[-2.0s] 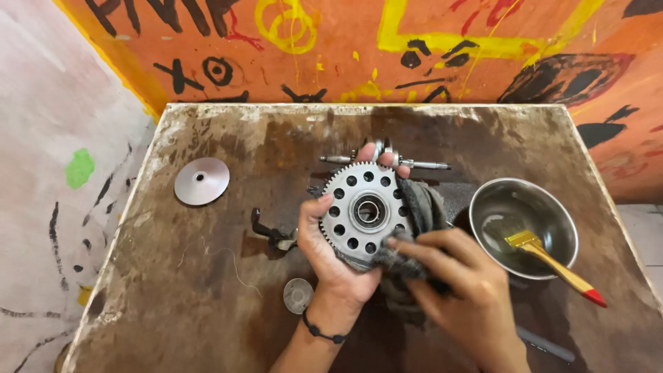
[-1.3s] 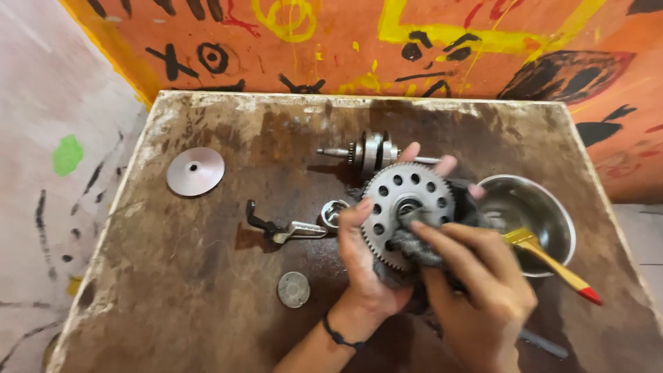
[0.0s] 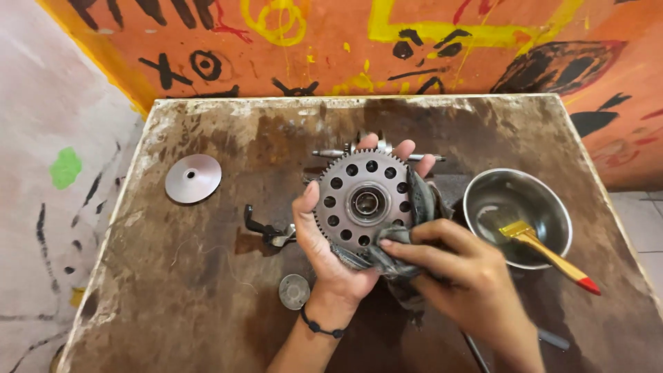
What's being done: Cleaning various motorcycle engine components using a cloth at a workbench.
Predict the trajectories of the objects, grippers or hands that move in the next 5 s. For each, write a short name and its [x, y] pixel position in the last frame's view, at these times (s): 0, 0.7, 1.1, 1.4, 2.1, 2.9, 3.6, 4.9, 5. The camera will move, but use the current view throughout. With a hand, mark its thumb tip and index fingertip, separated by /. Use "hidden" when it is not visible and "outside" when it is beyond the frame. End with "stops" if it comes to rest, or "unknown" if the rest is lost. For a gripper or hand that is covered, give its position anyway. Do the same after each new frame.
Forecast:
large steel gear with round holes: [366, 202] [373, 207] [371, 205] [375, 205] [371, 205] [374, 209] [376, 208] [385, 211] [383, 211]
dark grey cloth rag: [411, 243] [419, 227] [400, 252] [410, 244] [422, 222] [404, 243] [411, 239] [419, 238] [426, 234]
left hand: [309, 183]/[373, 138] [320, 182]/[387, 143] [317, 186]/[380, 143] [321, 186]/[386, 143] [319, 185]/[381, 149] [324, 190]/[387, 148] [328, 187]/[393, 150] [323, 178]/[395, 160] [322, 178]/[393, 152]
right hand: [416, 272]/[391, 248] [433, 244]/[422, 215] [415, 273]/[402, 245] [421, 258]/[407, 234] [429, 235]/[423, 206] [413, 266]/[402, 240] [414, 252]/[417, 225] [440, 257]/[433, 233] [442, 253]/[437, 227]

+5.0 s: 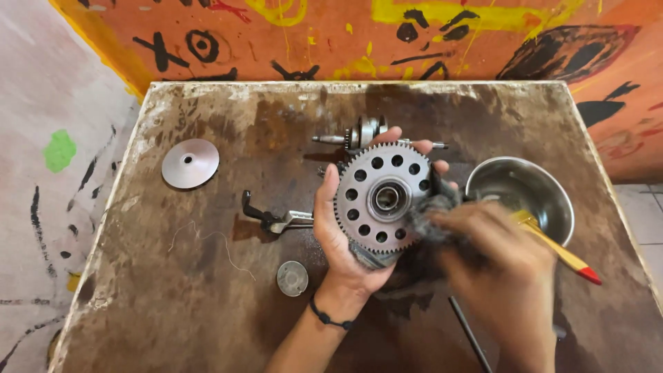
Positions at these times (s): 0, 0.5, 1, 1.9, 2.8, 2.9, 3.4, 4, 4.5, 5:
large steel gear with round holes: [386, 198] [385, 196] [381, 198] [367, 198] [377, 202] [376, 206] [387, 203] [378, 207] [396, 206] [400, 202]
dark grey cloth rag: [430, 223] [438, 217] [429, 219] [397, 237] [387, 228] [402, 217] [371, 242] [401, 224] [399, 219] [364, 233]
left hand: [325, 163]/[399, 138] [319, 167]/[395, 142] [316, 168]/[389, 143] [310, 173]/[381, 125] [324, 178]/[399, 144] [324, 183]/[397, 144] [336, 181]/[406, 162] [324, 178]/[397, 148] [347, 173]/[418, 164] [363, 183]/[414, 166]
right hand: [445, 242]/[442, 216] [441, 233]/[445, 205] [445, 236]/[432, 204] [411, 238]/[408, 222] [387, 232]/[394, 212] [404, 207]/[412, 195] [390, 239]/[384, 222] [412, 234]/[410, 209] [404, 224]/[406, 207] [375, 242]/[380, 226]

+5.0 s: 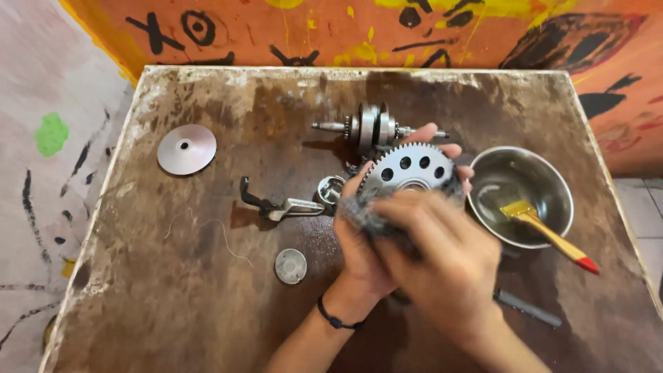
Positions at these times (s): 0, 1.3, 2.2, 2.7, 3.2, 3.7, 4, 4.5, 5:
large steel gear with round holes: [409, 186] [401, 194] [409, 197] [381, 195] [376, 195] [364, 198] [365, 197] [371, 196] [386, 204]
dark grey cloth rag: [371, 218] [399, 213] [364, 236] [398, 263] [404, 266] [445, 246] [406, 256] [408, 241] [450, 238]
left hand: [370, 166]/[425, 148] [360, 162]/[427, 122] [346, 157]/[434, 141] [325, 181]/[392, 121] [311, 174]/[387, 126] [289, 175]/[370, 126] [300, 186]/[371, 131] [321, 187]/[389, 125] [338, 194]/[424, 140]
right hand: [381, 227]/[387, 211] [401, 204]/[404, 187] [404, 239]/[383, 223] [428, 268]/[412, 250] [442, 263]/[427, 253] [445, 253]/[452, 241] [427, 276]/[421, 254] [440, 252]/[424, 234] [452, 226]/[461, 213]

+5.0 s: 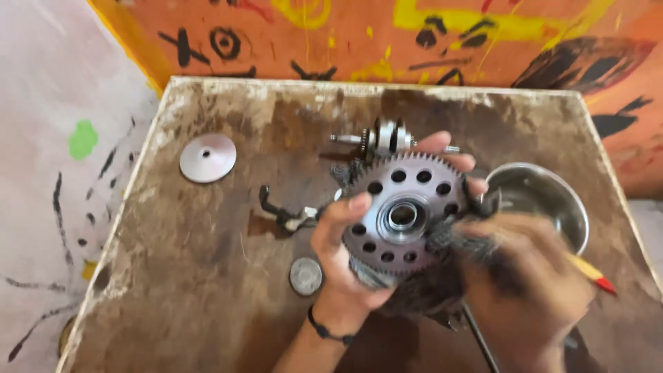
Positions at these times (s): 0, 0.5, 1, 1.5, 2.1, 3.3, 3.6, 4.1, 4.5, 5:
large steel gear with round holes: [403, 212] [397, 209] [399, 209] [401, 212] [413, 215] [415, 221] [415, 223] [413, 222] [413, 215] [410, 217]
dark grey cloth rag: [461, 249] [466, 229] [465, 224] [436, 222] [440, 230] [428, 232] [450, 242] [433, 242] [440, 245] [458, 239]
left hand: [360, 201]/[438, 154] [355, 191]/[429, 148] [342, 178]/[429, 143] [348, 182]/[429, 147] [362, 171]/[449, 151] [362, 177]/[455, 158] [368, 186]/[459, 152] [364, 176]/[448, 164] [359, 179]/[439, 161] [352, 186]/[439, 158]
right hand: [462, 237]/[472, 225] [475, 222]/[475, 203] [475, 217]/[481, 211] [440, 204]/[452, 191] [446, 202]/[462, 192] [437, 231]/[447, 222] [459, 192]/[479, 193] [438, 214]/[462, 214] [439, 257]/[458, 248] [466, 240]/[492, 241]

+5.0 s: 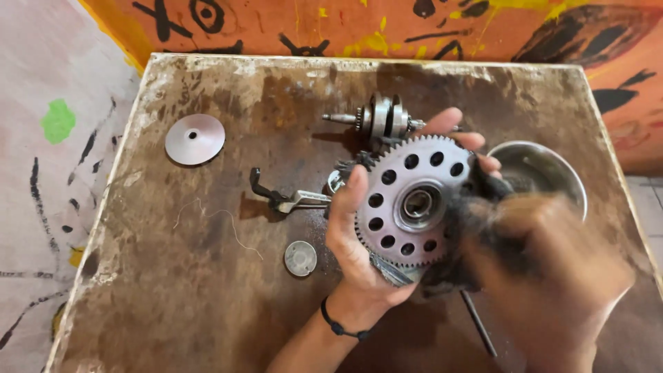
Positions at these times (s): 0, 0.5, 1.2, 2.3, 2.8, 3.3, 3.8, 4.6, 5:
large steel gear with round holes: [416, 201] [428, 207] [421, 202] [419, 206] [418, 202] [420, 205] [423, 210] [425, 212] [429, 210]
dark grey cloth rag: [466, 223] [483, 227] [459, 239] [484, 216] [468, 225] [465, 226] [448, 217] [446, 228] [446, 230]
left hand: [353, 168]/[448, 136] [372, 172]/[468, 144] [369, 162]/[464, 133] [362, 170]/[459, 134] [363, 170]/[453, 138] [364, 172]/[459, 124] [369, 185]/[462, 135] [375, 172]/[469, 130] [376, 174]/[468, 140]
right hand: [474, 224]/[502, 226] [489, 220]/[512, 221] [463, 240]/[478, 230] [478, 213]/[521, 221] [468, 220]/[501, 227] [462, 219]/[492, 221] [437, 220]/[469, 216] [456, 212]/[478, 205] [449, 216]/[471, 205]

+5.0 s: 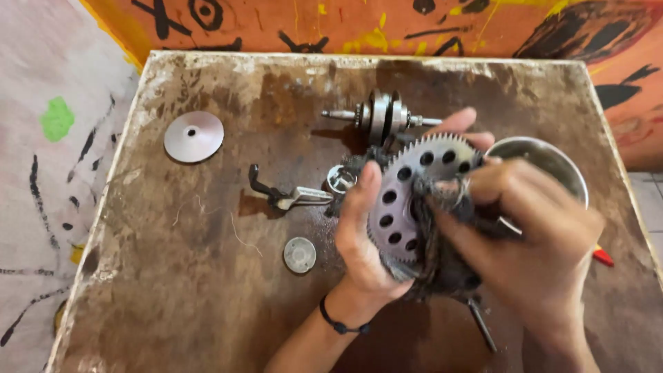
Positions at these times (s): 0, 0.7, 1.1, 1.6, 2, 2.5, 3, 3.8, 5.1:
large steel gear with round holes: [422, 199] [435, 195] [408, 203] [410, 201] [427, 189] [396, 180] [400, 181] [408, 177] [515, 167]
dark grey cloth rag: [440, 220] [406, 234] [448, 219] [426, 227] [418, 237] [460, 218] [479, 201] [483, 191] [542, 234]
left hand: [366, 163]/[462, 126] [357, 152]/[466, 154] [366, 143]/[454, 118] [381, 146]/[470, 137] [383, 143]/[478, 118] [331, 159]/[411, 115] [336, 159]/[418, 118] [344, 148]/[409, 109] [504, 199]/[501, 171]
right hand: [443, 205]/[466, 193] [402, 229]/[421, 227] [460, 138]/[493, 153] [438, 182]/[466, 178] [424, 214]/[432, 207] [456, 222]/[481, 219] [495, 186]/[521, 203] [452, 172]/[480, 138] [582, 229]/[531, 143]

